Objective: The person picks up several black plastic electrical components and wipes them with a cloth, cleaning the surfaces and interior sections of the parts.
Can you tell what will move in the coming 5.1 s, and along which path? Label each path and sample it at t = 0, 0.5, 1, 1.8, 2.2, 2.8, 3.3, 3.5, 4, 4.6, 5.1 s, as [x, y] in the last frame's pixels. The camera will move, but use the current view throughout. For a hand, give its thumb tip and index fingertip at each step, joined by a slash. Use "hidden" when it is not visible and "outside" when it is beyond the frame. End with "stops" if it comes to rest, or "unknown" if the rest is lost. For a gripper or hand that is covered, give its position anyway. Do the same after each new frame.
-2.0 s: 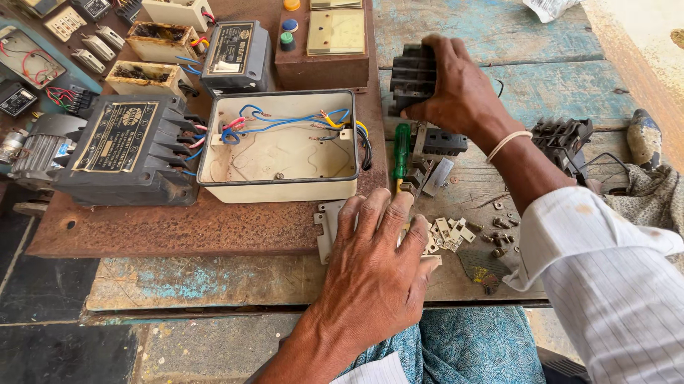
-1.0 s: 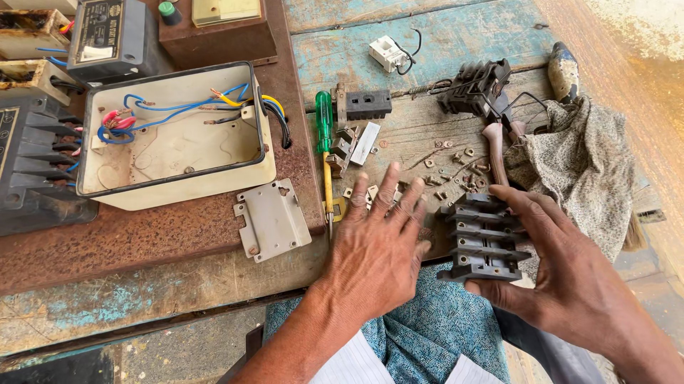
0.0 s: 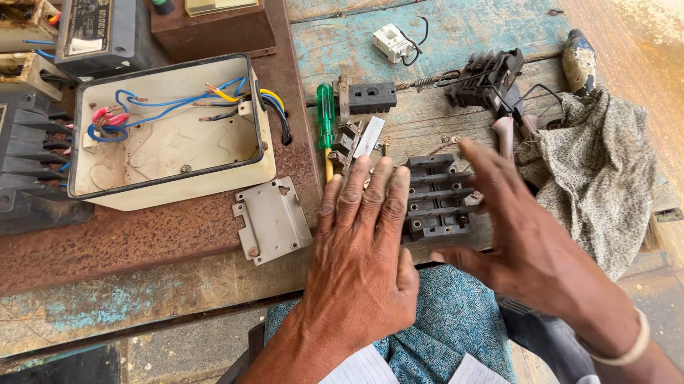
speckled grey cloth rag: [593, 179] [623, 177] [580, 363] [460, 318] [423, 237] [429, 237] [428, 241] [422, 236] [426, 231] [420, 227] [411, 223]
left hand: [403, 257]/[394, 172] [440, 255]/[422, 184] [551, 363]/[542, 299] [404, 380]/[429, 261] [375, 238]/[388, 186] [400, 245]/[425, 209] [395, 246]/[391, 238] [396, 230]/[395, 215] [415, 249]/[414, 224] [421, 265]/[404, 225] [397, 231]/[390, 219]
right hand: [437, 254]/[456, 140] [535, 251]/[573, 209] [565, 294]/[562, 287] [510, 290]/[501, 267] [501, 234]/[469, 224] [483, 234]/[470, 212] [477, 262]/[474, 215] [486, 245]/[467, 219] [480, 232]/[485, 218] [468, 251]/[472, 218] [476, 233]/[470, 219]

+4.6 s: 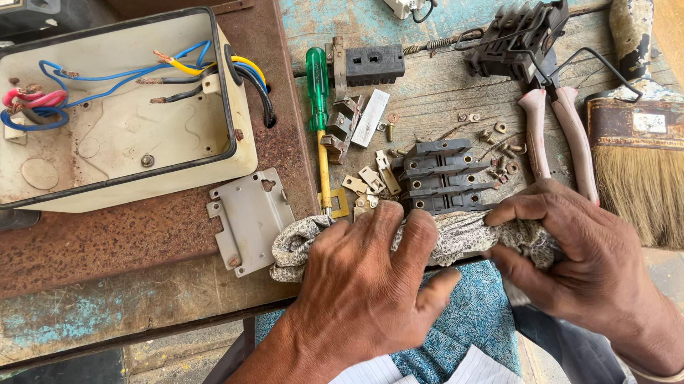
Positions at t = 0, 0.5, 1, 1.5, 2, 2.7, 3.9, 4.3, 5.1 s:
black ribbed plastic contactor block: [445, 180] [445, 180] [445, 180] [448, 181] [446, 183] [444, 181] [428, 183] [433, 180] [425, 187]
speckled grey cloth rag: [447, 238] [436, 231] [415, 245] [426, 260] [417, 253] [395, 245] [318, 271] [241, 270] [354, 349]
left hand: [443, 277]/[423, 228] [414, 233]/[406, 221] [425, 249]/[419, 230] [422, 224]/[408, 207] [409, 243]/[415, 206] [356, 277]/[379, 223] [253, 282]/[252, 263] [137, 296]/[136, 279] outside/[297, 382]
right hand: [496, 254]/[504, 216] [506, 232]/[501, 216] [480, 254]/[456, 219] [450, 271]/[439, 224] [432, 248]/[444, 221] [422, 252]/[439, 224] [416, 248]/[428, 223] [412, 253]/[432, 220] [418, 289]/[513, 197]

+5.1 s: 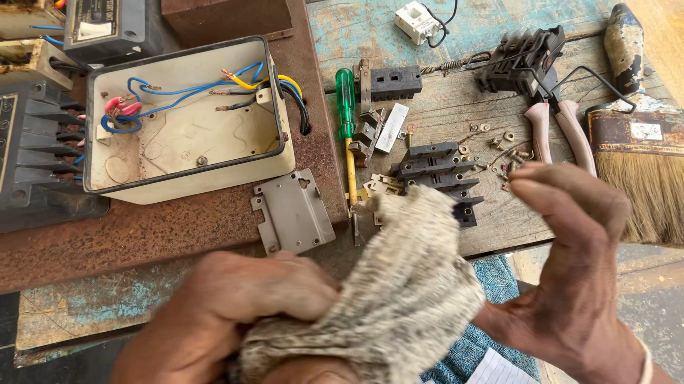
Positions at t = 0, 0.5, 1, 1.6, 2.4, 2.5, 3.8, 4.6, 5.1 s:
black ribbed plastic contactor block: [439, 179] [439, 179] [439, 179] [439, 179] [436, 178] [434, 176] [422, 171] stops
speckled grey cloth rag: [390, 293] [462, 185] [438, 194] [433, 201] [392, 280] [388, 282] [288, 231] [264, 233] [357, 231]
left hand: [334, 376]/[343, 322] [405, 214]/[444, 183] [401, 204]/[417, 183] [402, 223]/[420, 209] [408, 228]/[417, 187] [407, 227]/[412, 181] [392, 237]/[396, 197] [361, 254]/[387, 195] [343, 264]/[371, 210]
right hand: [437, 272]/[515, 182] [539, 192]/[505, 181] [491, 195]/[478, 188] [507, 196]/[488, 195] [427, 242]/[440, 190] [414, 248]/[433, 193] [430, 231]/[423, 201] [426, 229]/[419, 199] [425, 233]/[423, 194]

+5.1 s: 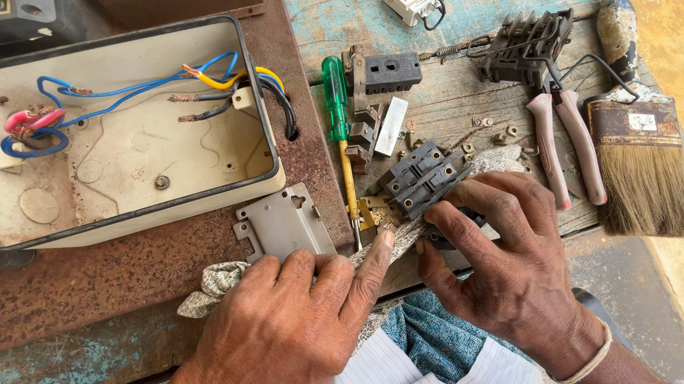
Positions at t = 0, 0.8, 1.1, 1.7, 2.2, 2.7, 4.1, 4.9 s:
black ribbed plastic contactor block: [431, 187] [434, 189] [432, 191] [455, 206] [455, 206] [455, 206] [453, 198] [509, 174]
speckled grey cloth rag: [358, 261] [308, 283] [283, 278] [466, 194] [444, 178] [432, 192] [276, 277] [282, 278]
left hand: [345, 302]/[374, 235] [199, 335]/[254, 265] [224, 280]/[220, 237] [423, 235]/[425, 200] [406, 226]/[410, 197] [409, 230]/[418, 203] [401, 223]/[427, 184] [460, 209]/[463, 164]
right hand: [429, 250]/[432, 210] [424, 251]/[433, 211] [423, 252]/[436, 211] [528, 256]/[644, 101] [478, 164]/[493, 138] [456, 163]/[467, 154] [474, 159]/[475, 145] [539, 130]/[528, 114]

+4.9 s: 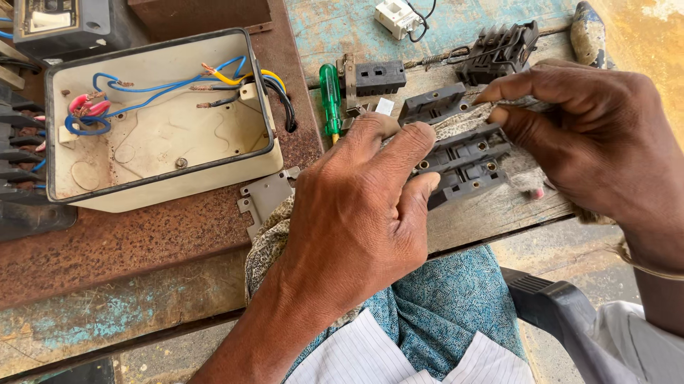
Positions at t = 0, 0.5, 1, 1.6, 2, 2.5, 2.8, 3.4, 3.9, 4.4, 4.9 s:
black ribbed plastic contactor block: [454, 147] [493, 214] [490, 163] [476, 156] [468, 157] [470, 158] [471, 159] [471, 155] [474, 153] [469, 150] [462, 156]
speckled grey cloth rag: [276, 245] [323, 269] [331, 241] [331, 244] [375, 296] [389, 283] [392, 293] [393, 289] [392, 277] [392, 289] [395, 286]
left hand: [428, 186]/[427, 145] [461, 241]/[475, 209] [456, 197]/[468, 155] [450, 196]/[466, 152] [429, 189]/[451, 174] [397, 211]/[420, 186] [456, 192]/[454, 159] [424, 194]/[437, 153] [386, 223]/[389, 188] [438, 191]/[456, 170] [431, 186]/[425, 192]
right hand: [503, 121]/[494, 108] [528, 202]/[520, 182] [520, 150]/[515, 131] [467, 183]/[478, 155] [485, 194]/[472, 161] [483, 190]/[476, 156] [482, 191]/[474, 154] [482, 196]/[466, 162] [480, 200]/[467, 163] [477, 195]/[468, 157] [475, 203]/[463, 165]

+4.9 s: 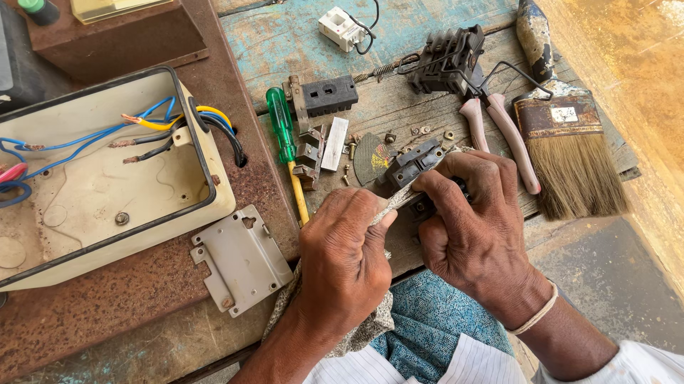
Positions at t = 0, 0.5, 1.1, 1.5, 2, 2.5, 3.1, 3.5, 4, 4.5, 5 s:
black ribbed plastic contactor block: [419, 175] [418, 178] [407, 180] [420, 177] [416, 195] [436, 204] [436, 204] [436, 204] [436, 204] [436, 204] [414, 206]
speckled grey cloth rag: [366, 320] [361, 330] [355, 335] [366, 186] [403, 154] [415, 160] [421, 158] [369, 301] [369, 308] [381, 304] [374, 309]
left hand: [392, 207]/[386, 215] [381, 239]/[382, 239] [380, 228]/[388, 194] [321, 214]/[321, 169] [357, 159]/[352, 133] [422, 161]/[414, 135] [416, 206]/[401, 184] [377, 181]/[380, 157] [391, 193]/[404, 164] [398, 204]/[404, 154] [390, 195]/[392, 174]
right hand: [440, 216]/[422, 180] [439, 212]/[432, 173] [436, 211]/[431, 171] [444, 204]/[434, 166] [441, 199]/[458, 156] [448, 158]/[451, 116] [466, 137]/[443, 128] [456, 130]/[441, 128] [466, 143]/[436, 146] [451, 165]/[428, 151] [442, 186]/[424, 156]

